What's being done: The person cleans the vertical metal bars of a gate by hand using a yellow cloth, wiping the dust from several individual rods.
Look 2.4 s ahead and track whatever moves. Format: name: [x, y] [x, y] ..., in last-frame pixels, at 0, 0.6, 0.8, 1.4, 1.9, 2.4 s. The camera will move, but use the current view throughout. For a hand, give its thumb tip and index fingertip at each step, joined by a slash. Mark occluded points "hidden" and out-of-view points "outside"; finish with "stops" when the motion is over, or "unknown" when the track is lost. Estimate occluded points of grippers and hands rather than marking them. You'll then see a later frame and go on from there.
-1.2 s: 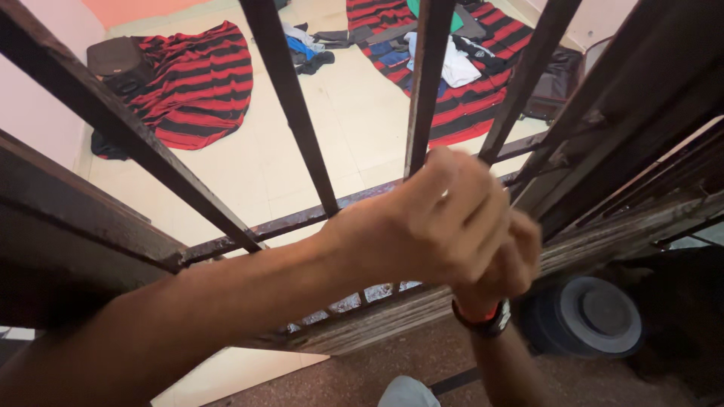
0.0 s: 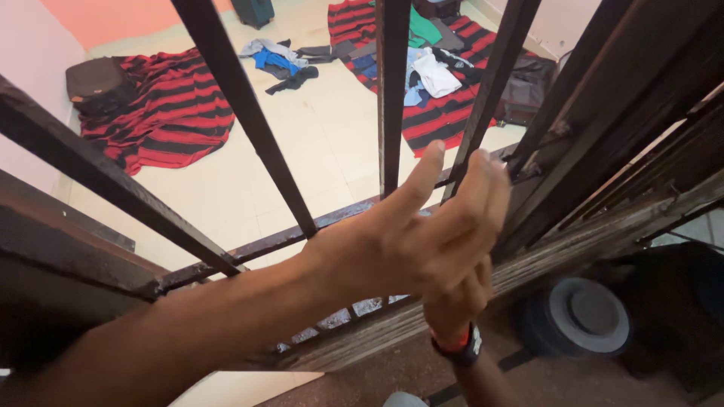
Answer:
yellow cloth: hidden [445, 217] [436, 216] [413, 214] [397, 213] [420, 199]
left hand: [486, 231]/[465, 196] [462, 283]/[430, 281] [459, 273]/[446, 264] [510, 222]/[443, 241] [464, 277]/[446, 273] [426, 232]/[399, 219]
right hand: [427, 242]/[443, 238] [458, 183]/[462, 194] [383, 194]/[397, 203] [390, 261]/[400, 258] [411, 232]/[425, 230] [436, 202]/[455, 197]

